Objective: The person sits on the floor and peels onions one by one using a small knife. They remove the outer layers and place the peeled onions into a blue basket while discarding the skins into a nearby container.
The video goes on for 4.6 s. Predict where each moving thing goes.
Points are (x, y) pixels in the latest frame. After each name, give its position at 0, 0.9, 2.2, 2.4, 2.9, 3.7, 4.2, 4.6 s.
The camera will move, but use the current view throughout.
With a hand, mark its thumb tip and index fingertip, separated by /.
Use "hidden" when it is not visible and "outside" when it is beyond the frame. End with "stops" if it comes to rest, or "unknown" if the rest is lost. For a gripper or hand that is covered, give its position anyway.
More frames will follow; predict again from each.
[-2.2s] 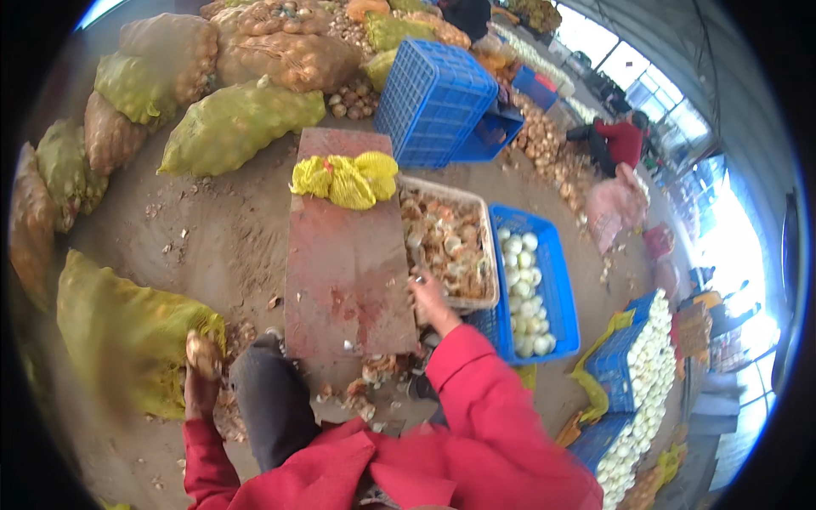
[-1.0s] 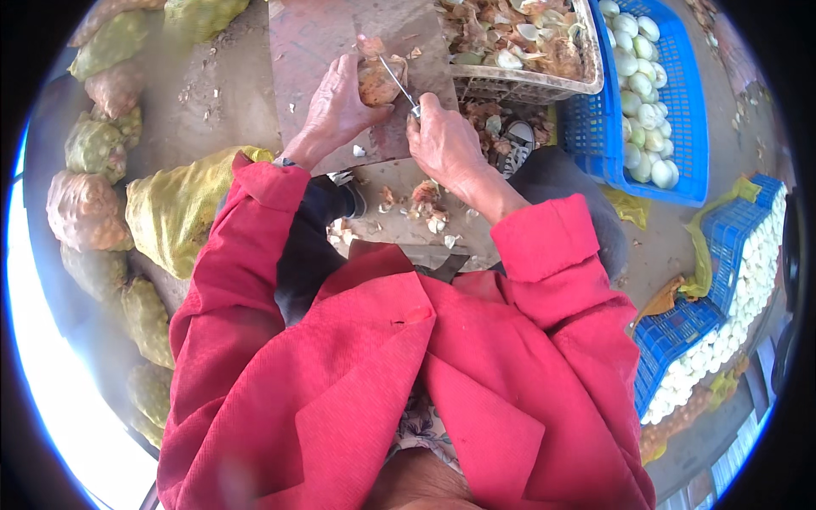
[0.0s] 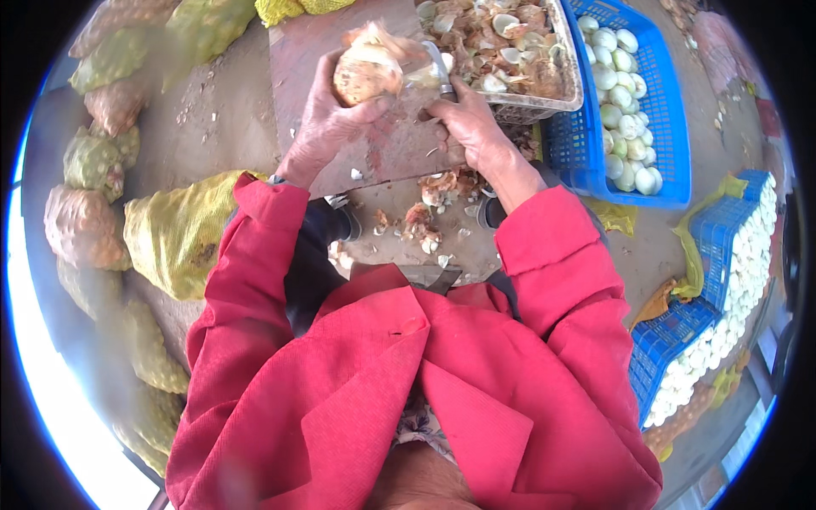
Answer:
small curved knife: (441, 73) (480, 45) (444, 72) (404, 112) (409, 118) (450, 70) (433, 62) (433, 69)
large onion: (367, 75) (408, 94) (380, 104) (384, 112) (383, 115) (384, 73) (397, 83) (398, 94)
left hand: (388, 102)/(361, 53) (385, 111)/(407, 60) (394, 131)/(375, 88) (392, 136)/(370, 87) (391, 135)/(373, 90) (408, 102)/(379, 52) (402, 108)/(389, 52) (401, 119)/(392, 59)
right hand: (424, 109)/(428, 86) (454, 79)/(452, 82) (435, 93)/(444, 90) (407, 138)/(422, 135) (418, 145)/(429, 141) (437, 88)/(431, 84) (423, 87)/(421, 82) (427, 99)/(427, 106)

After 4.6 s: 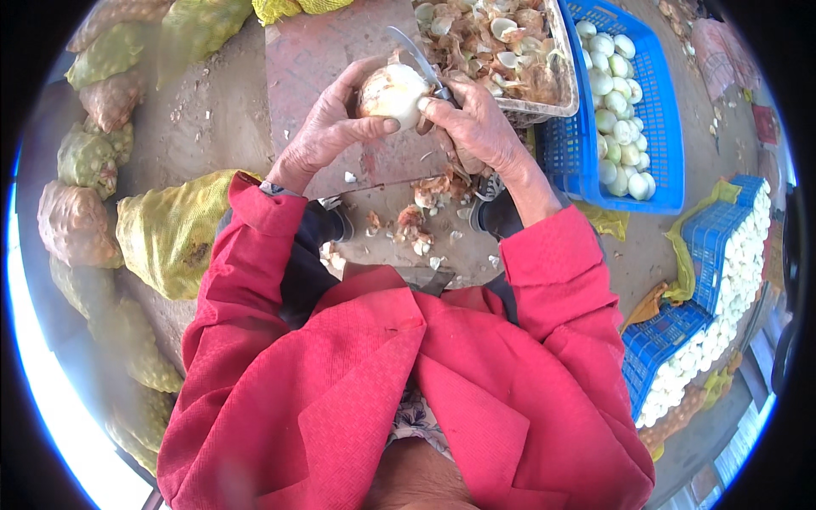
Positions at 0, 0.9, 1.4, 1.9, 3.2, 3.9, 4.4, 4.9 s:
small curved knife: (430, 73) (408, 84) (421, 64) (442, 58) (453, 61) (446, 60) (463, 58) (449, 67)
large onion: (394, 97) (383, 77) (391, 81) (385, 74) (399, 79) (396, 84) (387, 85) (395, 86)
left hand: (397, 123)/(389, 61) (395, 88)/(374, 59) (401, 89)/(383, 60) (356, 73)/(386, 51) (367, 67)/(395, 55) (399, 85)/(399, 60) (351, 63)/(398, 63) (362, 65)/(403, 62)
right hand: (423, 103)/(423, 109) (415, 113)/(428, 103) (427, 90)/(432, 68) (447, 78)/(430, 75) (420, 98)/(437, 79) (436, 98)/(447, 82) (441, 95)/(454, 86) (435, 106)/(441, 97)

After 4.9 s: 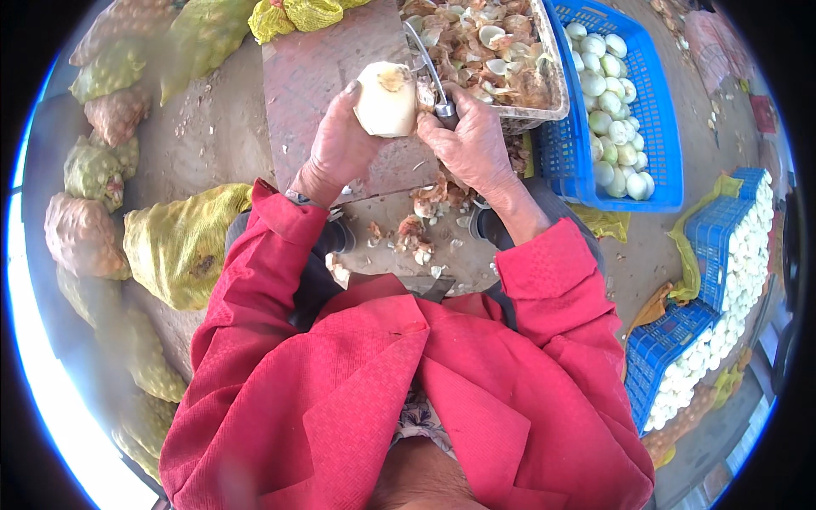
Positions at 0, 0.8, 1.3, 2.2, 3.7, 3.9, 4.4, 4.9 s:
small curved knife: (435, 79) (512, 67) (424, 97) (407, 112) (430, 87) (430, 86) (443, 86) (436, 88)
large onion: (385, 99) (382, 108) (391, 101) (383, 94) (400, 113) (400, 113) (387, 100) (399, 109)
left hand: (352, 81)/(392, 76) (328, 94)/(393, 88) (373, 103)/(392, 77) (375, 91)/(378, 70) (403, 113)/(402, 84) (404, 112)/(401, 84) (368, 89)/(385, 76) (398, 105)/(398, 82)
right hand: (422, 117)/(429, 108) (486, 85)/(497, 76) (436, 123)/(431, 89) (412, 127)/(406, 136) (418, 128)/(439, 115) (419, 125)/(438, 111) (435, 122)/(440, 110) (426, 125)/(438, 114)

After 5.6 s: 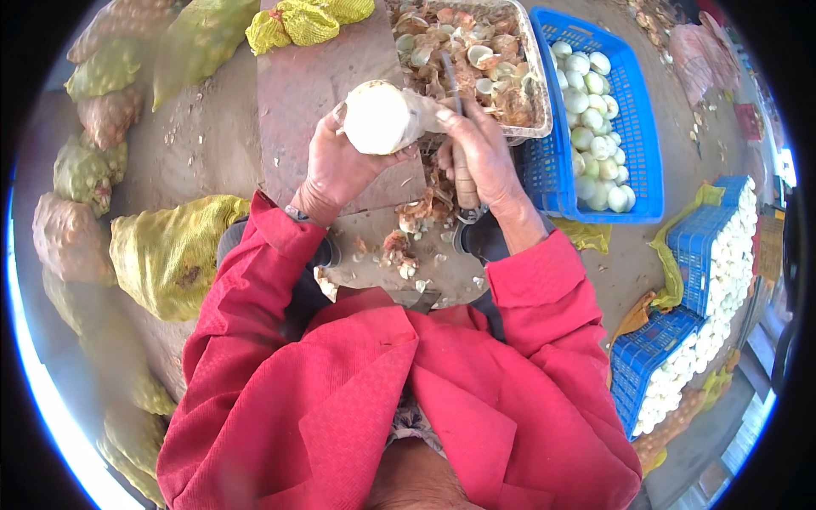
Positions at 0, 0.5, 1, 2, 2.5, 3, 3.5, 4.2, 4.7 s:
small curved knife: (456, 103) (439, 96) (479, 88) (469, 80) (492, 78) (383, 147) (384, 134) (381, 132) (407, 115)
large onion: (377, 119) (397, 123) (380, 119) (381, 119) (397, 132) (389, 129) stops
left hand: (339, 107)/(386, 90) (380, 117)/(385, 97) (344, 105)/(386, 100) (360, 116)/(396, 106) (410, 156)/(394, 107) (402, 157)/(384, 112) (397, 155)/(368, 124) (397, 152)/(370, 119) (398, 150)/(377, 112)
right hand: (436, 118)/(442, 118) (423, 121)/(434, 117) (461, 108)/(470, 113) (454, 111)/(465, 106) (481, 93)/(494, 89) (401, 168)/(409, 122) (396, 153)/(406, 117) (395, 148)/(407, 114) (408, 130)/(415, 111)

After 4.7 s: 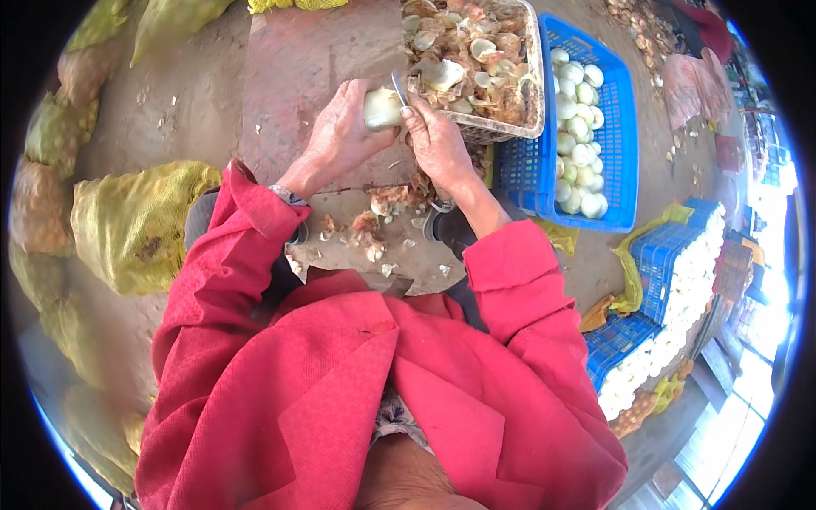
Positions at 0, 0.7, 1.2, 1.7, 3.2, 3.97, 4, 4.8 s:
small curved knife: (403, 97) (398, 106) (392, 126) (465, 92) (374, 109) (420, 104) (420, 102) (443, 99)
large onion: (383, 108) (383, 113) (380, 135) (396, 132) hidden hidden hidden hidden
left hand: (389, 132)/(373, 90) (393, 122)/(388, 92) (387, 154)/(388, 112) (384, 142)/(402, 95) (199, 159)/(200, 147) (241, 268)/(242, 265) (237, 265)/(238, 262) (213, 229)/(213, 240)
right hand: (404, 112)/(411, 95) (411, 125)/(420, 93) (409, 141)/(405, 121) (459, 86)/(461, 84) (371, 133)/(385, 131) (409, 125)/(421, 103) (412, 125)/(424, 103) (427, 122)/(437, 104)

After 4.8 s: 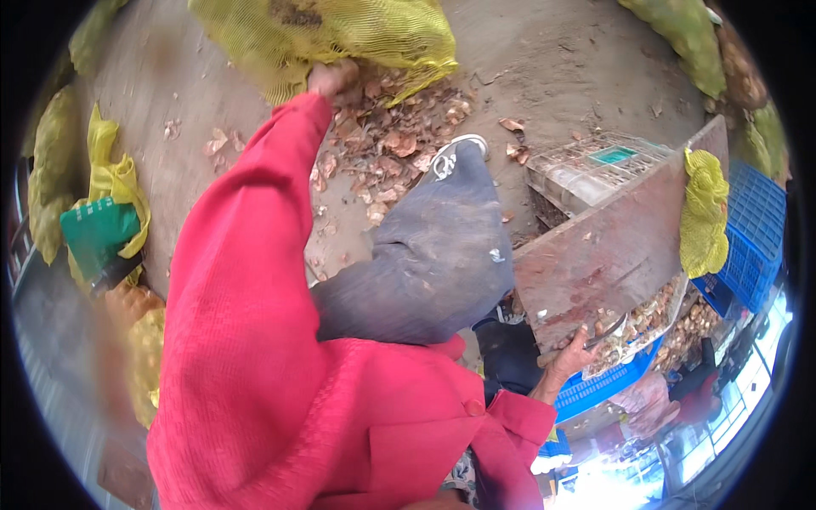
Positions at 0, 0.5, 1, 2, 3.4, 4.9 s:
small curved knife: (602, 335) (588, 338) (642, 367) (640, 356) (636, 386) (596, 313)
smaller brown onion: hidden (483, 126) (632, 375) (631, 344) (639, 331) (598, 283)
left hand: (357, 72)/(336, 71) (452, 96)/(496, 113) (623, 392)/(646, 357) (641, 344)/(644, 336) (660, 321)/(650, 328) (578, 297)/(607, 267)
right hand: (583, 328)/(596, 324) (577, 343)/(585, 330) (634, 380)/(627, 345) (635, 355)/(623, 340) (615, 383)/(620, 368) (574, 323)/(578, 322)

